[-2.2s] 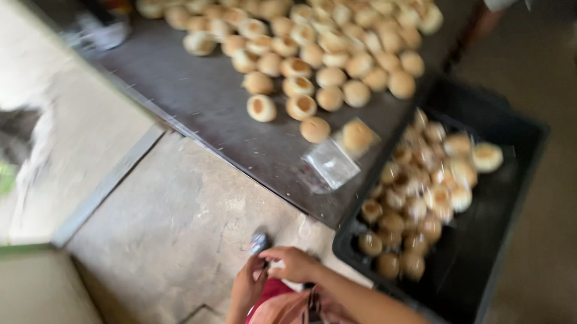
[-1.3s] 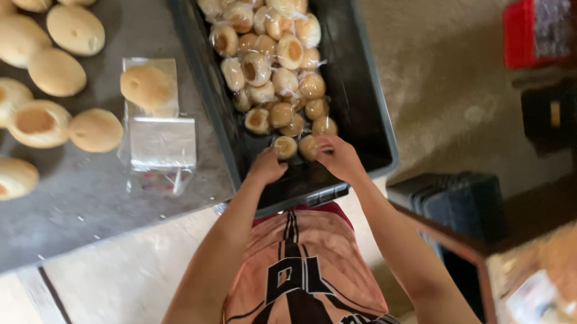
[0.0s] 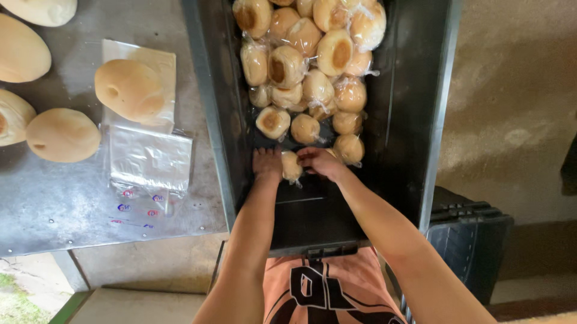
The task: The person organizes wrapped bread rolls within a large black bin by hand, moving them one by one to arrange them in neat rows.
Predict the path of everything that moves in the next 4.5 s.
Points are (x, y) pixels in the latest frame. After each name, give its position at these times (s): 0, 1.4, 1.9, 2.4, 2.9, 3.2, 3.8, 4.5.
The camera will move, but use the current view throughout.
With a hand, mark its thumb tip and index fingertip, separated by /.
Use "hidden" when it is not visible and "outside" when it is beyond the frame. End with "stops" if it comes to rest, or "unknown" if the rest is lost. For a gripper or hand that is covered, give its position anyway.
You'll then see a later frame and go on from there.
wrapped bread roll: (306, 129) (317, 162) (307, 160) (307, 163) (313, 163) (310, 165) hidden hidden
wrapped bread roll: (349, 148) (349, 148) (349, 148) (349, 148) (331, 159) (324, 161) hidden hidden
wrapped bread roll: (347, 122) (347, 122) (347, 122) (347, 122) (347, 122) (347, 122) (342, 122) (341, 142)
left hand: (280, 158)/(278, 144) (296, 178)/(295, 156) (292, 173)/(297, 154) (310, 181)/(303, 148) (310, 179)/(311, 153) (314, 177)/(313, 150) (331, 170)/(325, 148) (331, 178)/(325, 153)
right hand: (300, 162)/(298, 155) (323, 172)/(309, 159) (302, 161)/(316, 147) (307, 173)/(310, 146) (323, 167)/(345, 149) (330, 172)/(319, 155) (335, 138)/(351, 117) (337, 140)/(351, 125)

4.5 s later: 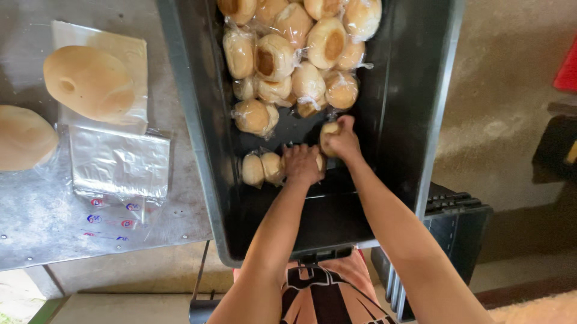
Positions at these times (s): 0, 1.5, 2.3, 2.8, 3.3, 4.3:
wrapped bread roll: (331, 138) hidden hidden hidden hidden (321, 160)
wrapped bread roll: (310, 106) (314, 129) (338, 160) stops
wrapped bread roll: (251, 116) (251, 116) (251, 116) (248, 119) (245, 130) hidden
wrapped bread roll: (308, 83) (308, 83) (308, 83) (305, 125) (306, 136) (288, 125)
wrapped bread roll: hidden hidden hidden hidden (295, 180) (326, 125)
left hand: (321, 176)/(315, 149) (337, 177)/(330, 152) (324, 169)/(317, 144) (264, 117)/(262, 100) (274, 144)/(260, 126) (257, 142)/(254, 128)
right hand: (327, 136)/(342, 120) (312, 133)/(321, 110) (335, 149)/(338, 144) (310, 142)/(309, 122) (302, 144)/(308, 118) (359, 121)/(337, 98)

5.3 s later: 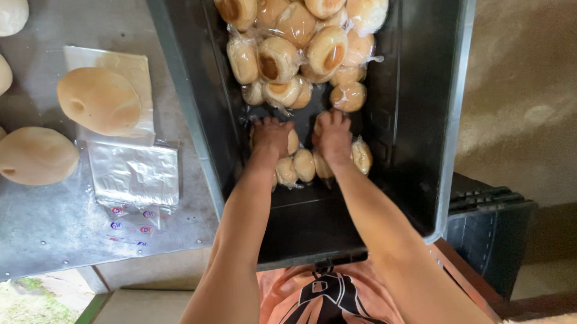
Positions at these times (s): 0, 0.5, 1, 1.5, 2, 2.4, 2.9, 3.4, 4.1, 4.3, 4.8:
wrapped bread roll: (289, 141) (292, 140) (287, 139) (282, 138) (278, 137) stops
wrapped bread roll: (348, 95) (337, 101) (314, 129) (310, 133) (304, 133) (299, 133) (294, 133) stops
wrapped bread roll: (348, 76) (348, 76) (348, 76) (322, 84) hidden hidden hidden hidden hidden hidden hidden
wrapped bread roll: (357, 49) (357, 49) (357, 49) (357, 49) (357, 49) (348, 53) (355, 126) hidden hidden hidden hidden
wrapped bread roll: hidden hidden hidden hidden hidden hidden (346, 81) (334, 80) hidden hidden hidden
pale wrapped bread roll: hidden hidden hidden hidden hidden hidden hidden hidden (340, 132) (369, 103) (338, 114)
left hand: (283, 152)/(288, 124) (300, 152)/(294, 123) (316, 150)/(308, 111) (312, 151)/(309, 115) (334, 142)/(330, 111) (332, 151)/(332, 118) (352, 142)/(344, 111) (361, 145)/(351, 108) (335, 122)/(330, 99) (354, 117)/(356, 98) (366, 136)/(357, 113)
right hand: (314, 138)/(320, 113) (330, 94)/(352, 89) (315, 120)/(317, 117) (323, 102)/(332, 64) (343, 89)/(351, 65) (339, 81)/(353, 40) (347, 117)/(357, 105) (331, 91)/(350, 62) (349, 138)/(341, 97) (373, 110)/(381, 61) (342, 113)/(342, 86)

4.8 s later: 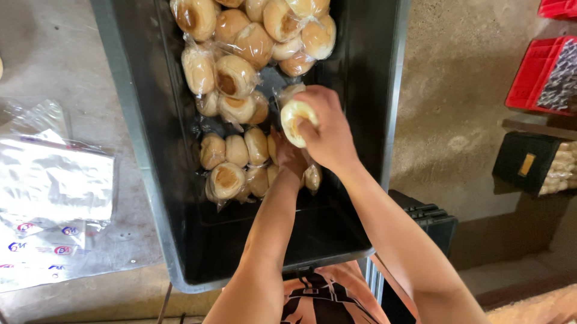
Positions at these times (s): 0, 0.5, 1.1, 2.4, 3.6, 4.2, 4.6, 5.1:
pale wrapped bread roll: (299, 121) (309, 124) (300, 109) (326, 134) stops
wrapped bread roll: hidden hidden hidden (223, 103) (240, 104) (238, 118) (238, 118) (223, 123)
wrapped bread roll: hidden hidden hidden hidden hidden (234, 70) (233, 106) (240, 109)
left hand: (328, 147)/(319, 127) (310, 155)/(299, 134) (307, 150)/(291, 132) (238, 138)/(236, 142) (236, 91)/(231, 59) (252, 77)/(230, 43) (240, 100)/(231, 66) (229, 127)/(225, 92)
right hand: (303, 121)/(302, 94) (309, 132)/(304, 114) (303, 117)/(304, 99) (273, 146)/(267, 131) (251, 115)/(268, 90) (269, 107)/(273, 98) (241, 118)/(249, 102) (234, 123)/(252, 103)

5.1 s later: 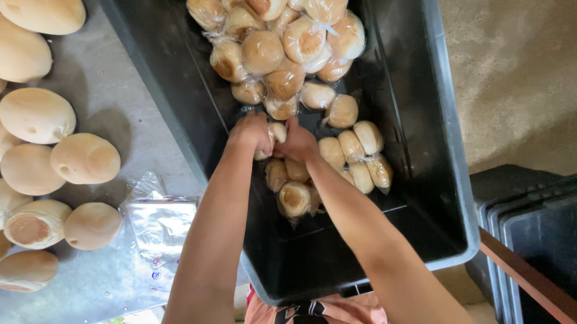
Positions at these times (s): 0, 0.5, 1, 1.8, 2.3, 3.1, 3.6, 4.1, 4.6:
wrapped bread roll: (276, 133) (289, 135) (290, 136) (293, 139) hidden hidden hidden (281, 141) (281, 141)
wrapped bread roll: (316, 95) (316, 95) (316, 95) (311, 115) (307, 130) hidden hidden hidden hidden
wrapped bread roll: (342, 111) (342, 111) (342, 111) (342, 111) (342, 111) (302, 128) (301, 127) hidden hidden
wrapped bread roll: hidden hidden hidden hidden hidden (315, 70) (313, 96) (326, 126) (320, 124)
wrapped bread roll: (262, 52) (262, 52) (262, 52) (262, 52) (262, 52) (262, 52) (262, 52) (262, 52) (251, 83)
left hand: (268, 153)/(261, 121) (269, 127)/(266, 122) (292, 157)/(279, 117) (300, 156)/(289, 121) (305, 149)/(301, 104) (312, 147)/(302, 116) (308, 145)/(299, 118) (322, 148)/(313, 108) (324, 129)/(311, 104)
right hand: (272, 149)/(288, 124) (292, 143)/(299, 128) (292, 149)/(292, 130) (309, 123)/(320, 95) (309, 133)/(312, 120) (289, 103)/(302, 80) (313, 113)/(327, 78) (332, 125)/(331, 112) (260, 104)/(260, 72)

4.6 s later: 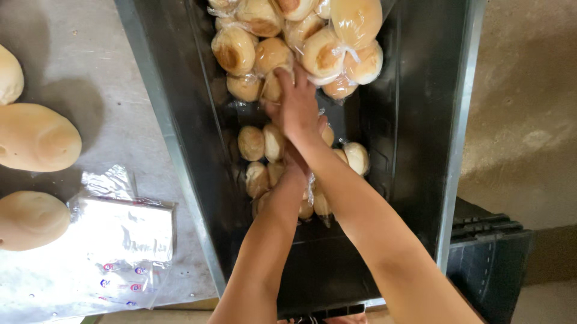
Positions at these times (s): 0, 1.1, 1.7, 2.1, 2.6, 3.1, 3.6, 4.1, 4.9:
wrapped bread roll: (277, 86) (340, 125) (341, 126) hidden hidden hidden hidden hidden hidden
wrapped bread roll: (323, 54) (323, 54) (323, 54) (318, 50) (339, 103) (367, 129) (370, 133) stops
wrapped bread roll: (356, 18) (356, 18) (356, 18) (356, 18) (356, 18) (356, 18) (356, 18) (322, 112) (350, 233)
left hand: (327, 140)/(317, 110) (328, 156)/(324, 117) (349, 146)/(340, 111) (344, 134)/(342, 116) (345, 120)/(338, 99) (348, 149)/(347, 115) (296, 130)/(285, 120) (309, 126)/(288, 101) (279, 44)/(257, 21)
right hand: (268, 103)/(278, 69) (334, 126)/(349, 112) (345, 109)/(352, 110) (315, 46)/(320, 54) (341, 106)/(360, 94) (358, 151)/(363, 132) (343, 137)/(352, 120) (312, 74)/(324, 83) (341, 129)/(332, 138)

